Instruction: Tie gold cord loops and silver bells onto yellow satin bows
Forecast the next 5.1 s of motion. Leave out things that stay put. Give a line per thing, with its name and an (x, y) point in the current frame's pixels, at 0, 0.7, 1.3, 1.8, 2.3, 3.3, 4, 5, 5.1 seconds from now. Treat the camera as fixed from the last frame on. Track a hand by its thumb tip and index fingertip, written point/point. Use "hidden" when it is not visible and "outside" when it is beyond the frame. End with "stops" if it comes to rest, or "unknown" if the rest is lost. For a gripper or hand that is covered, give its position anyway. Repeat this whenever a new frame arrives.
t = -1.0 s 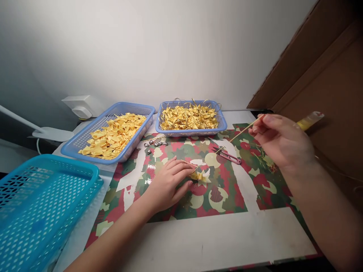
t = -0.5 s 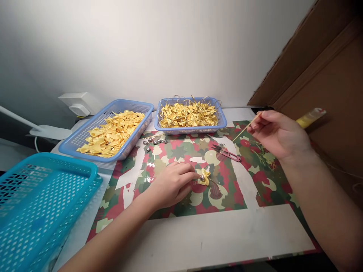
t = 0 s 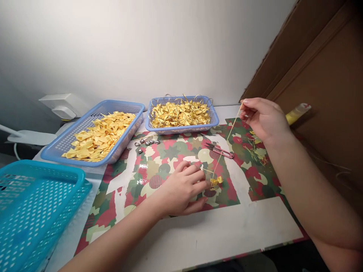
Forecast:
yellow satin bow with bell and gold loop: (216, 182) (198, 170) (187, 184) (193, 176) (189, 177) (185, 182) hidden (201, 178) (201, 179)
thin yellow thread: (228, 139) (231, 126) (223, 136) (222, 135) (236, 126) (236, 126) (244, 126) (231, 132) (225, 142)
left hand: (206, 198)/(210, 188) (191, 194)/(196, 183) (183, 205)/(183, 199) (179, 199)/(190, 185) (181, 193)/(191, 183) (185, 182)/(191, 181) (198, 183)/(208, 183) (199, 178)/(204, 174) (200, 177)/(203, 175)
right hand: (243, 101)/(244, 104) (258, 96)/(257, 97) (241, 109)/(246, 110) (252, 102)/(255, 104) (259, 96)/(265, 101) (261, 93)/(267, 98) (272, 94)/(276, 97) (240, 120)/(242, 121) (238, 134)/(240, 133)

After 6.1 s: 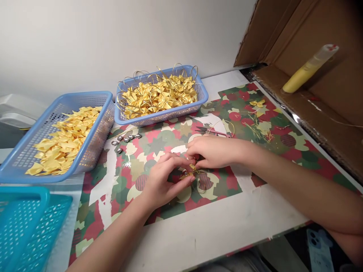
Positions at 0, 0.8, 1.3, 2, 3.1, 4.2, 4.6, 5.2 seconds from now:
yellow satin bow with bell and gold loop: (191, 171) (191, 171) (192, 173) (191, 171) (191, 178) (191, 180) (189, 182) (189, 182)
thin yellow thread: (230, 125) (228, 126) (228, 126) (227, 126) (209, 158) (207, 148) (204, 148) (202, 148)
left hand: (192, 176)/(191, 169) (191, 171)/(196, 173) (191, 167)/(194, 167) (194, 171)/(196, 170) (192, 177)/(194, 176) (199, 162)/(196, 170) (197, 163)/(196, 172) (195, 165)/(191, 173)
right hand: (198, 165)/(200, 166) (200, 167)/(203, 170) (199, 164)/(203, 167) (200, 163)/(203, 166) (212, 163)/(216, 167) (204, 176)/(210, 185) (197, 179)/(206, 180) (199, 179)/(203, 187)

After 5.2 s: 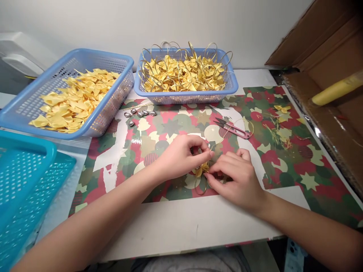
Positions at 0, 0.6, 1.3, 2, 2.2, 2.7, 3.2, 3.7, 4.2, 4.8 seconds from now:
left hand: (212, 154)/(206, 161) (210, 152)/(202, 160) (210, 152)/(202, 160) (214, 153)/(206, 160) (203, 155)/(203, 154) (203, 176)/(204, 176) (201, 171)/(202, 176) (202, 169)/(200, 173) (200, 169)/(196, 172) (201, 171)/(198, 175)
right hand: (211, 169)/(214, 178) (213, 167)/(214, 178) (210, 168)/(214, 179) (207, 171)/(209, 182) (207, 171)/(209, 180) (208, 172)/(210, 180) (207, 174)/(209, 180) (207, 172)/(211, 179) (208, 170)/(212, 180) (207, 163)/(199, 162)

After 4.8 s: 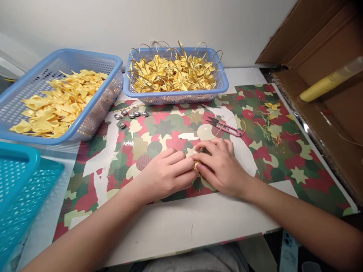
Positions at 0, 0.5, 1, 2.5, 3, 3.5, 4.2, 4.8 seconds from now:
yellow satin bow with bell and gold loop: (197, 166) (200, 167) (195, 171) (192, 171) (194, 171) (192, 173) (189, 176) (190, 177)
thin yellow thread: (218, 132) (219, 135) (218, 139) (219, 142) (219, 145) (219, 144) (223, 148) (222, 152)
left hand: (195, 171)/(191, 175) (194, 173)/(195, 176) (195, 174)/(198, 170) (202, 170)/(205, 175) (197, 176)/(203, 176) (201, 172)/(201, 177) (195, 172)/(201, 178) (196, 174)/(201, 180)
right hand: (200, 162)/(193, 162) (209, 154)/(207, 162) (211, 159)/(210, 168) (213, 157)/(209, 166) (217, 158)/(214, 165) (216, 159)/(214, 166) (217, 167)/(219, 175) (213, 183)/(236, 189)

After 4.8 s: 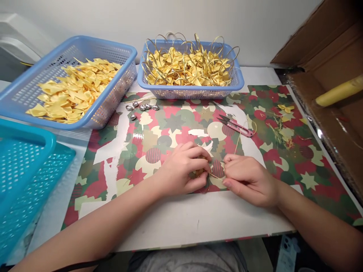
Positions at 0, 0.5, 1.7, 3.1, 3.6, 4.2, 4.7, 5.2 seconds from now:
yellow satin bow with bell and gold loop: (198, 173) (205, 171) (184, 175) (195, 171) (195, 171) (195, 170) (194, 171) (193, 159)
thin yellow thread: (235, 150) (236, 146) (197, 150) (195, 158) (195, 158) (195, 158) (194, 156) (188, 145)
pink thread snips: (235, 126) (235, 126) (232, 147) (217, 161) (217, 162) (216, 161) (214, 163) (214, 154)
left hand: (205, 170)/(210, 176) (202, 170)/(206, 179) (201, 148)/(200, 154) (197, 141)/(202, 144) (197, 141)/(202, 144) (199, 141)/(202, 144) (200, 142)/(203, 145) (189, 131)/(194, 132)
right hand: (224, 180)/(248, 188) (231, 158)/(252, 169) (238, 148)/(228, 149) (218, 163)/(225, 169) (218, 162)/(225, 169) (217, 163)/(223, 168) (217, 163)/(224, 169) (218, 156)/(221, 158)

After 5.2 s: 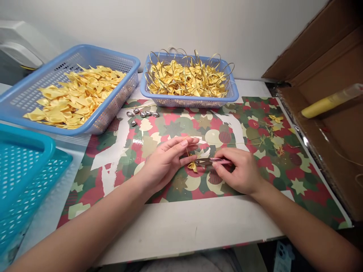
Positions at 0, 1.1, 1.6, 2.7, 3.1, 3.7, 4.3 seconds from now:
yellow satin bow with bell and gold loop: (193, 166) (194, 167) (194, 164) (197, 162) (201, 160) (204, 162) (206, 163)
thin yellow thread: (188, 152) (187, 150) (176, 127) (179, 124) stops
pink thread snips: (212, 161) (210, 159) (224, 141) (228, 141) stops
left hand: (189, 139)/(194, 140) (188, 138)/(194, 140) (187, 158)/(183, 155) (200, 160)/(195, 163) (201, 165)/(200, 170) (204, 166)/(202, 173) (196, 167)/(196, 172)
right hand: (216, 162)/(218, 165) (213, 160)/(217, 161) (219, 144)/(221, 137) (205, 175)/(211, 179) (207, 164)/(209, 168) (211, 164)/(218, 179) (212, 162)/(214, 177)

